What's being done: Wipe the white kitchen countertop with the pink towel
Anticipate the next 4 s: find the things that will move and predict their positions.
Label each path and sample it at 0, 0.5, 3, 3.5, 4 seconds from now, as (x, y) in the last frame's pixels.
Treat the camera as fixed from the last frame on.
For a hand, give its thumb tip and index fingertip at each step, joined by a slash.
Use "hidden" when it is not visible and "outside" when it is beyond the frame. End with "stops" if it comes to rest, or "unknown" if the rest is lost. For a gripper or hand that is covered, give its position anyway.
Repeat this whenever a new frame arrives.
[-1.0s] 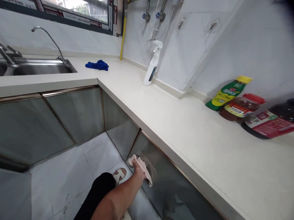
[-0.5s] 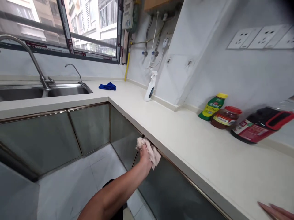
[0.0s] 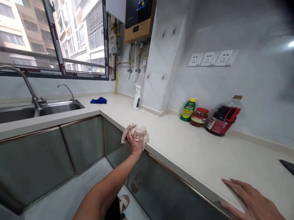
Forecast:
pink towel: (136, 135) (207, 191) (140, 139) (147, 146) (190, 176)
left hand: (141, 134)/(136, 130) (221, 217)/(218, 192) (140, 145)/(143, 136) (150, 152)/(152, 143) (199, 188)/(203, 176)
right hand: (225, 202)/(222, 181) (243, 192)/(230, 184) unknown

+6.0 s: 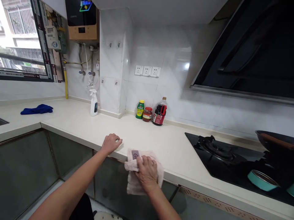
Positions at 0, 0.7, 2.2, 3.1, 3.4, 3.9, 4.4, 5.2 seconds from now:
pink towel: (143, 172) (205, 193) (184, 151) (151, 153) (148, 162) (183, 164) (122, 158) (211, 185)
right hand: (139, 168)/(139, 159) (202, 192)/(202, 180) (188, 137)/(188, 136) (143, 153)/(143, 145) (148, 160)/(144, 152) (180, 159)/(180, 155) (117, 167)/(114, 161) (221, 202)/(218, 189)

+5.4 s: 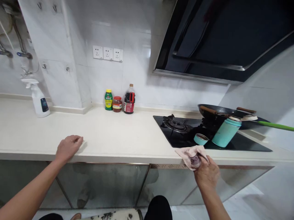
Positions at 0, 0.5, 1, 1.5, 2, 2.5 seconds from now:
pink towel: (193, 156) (184, 156) (154, 151) (158, 147) (138, 150) (114, 153)
right hand: (198, 165)/(199, 157) (189, 165)/(188, 155) (157, 151)/(159, 141) (157, 143)/(163, 141) unknown

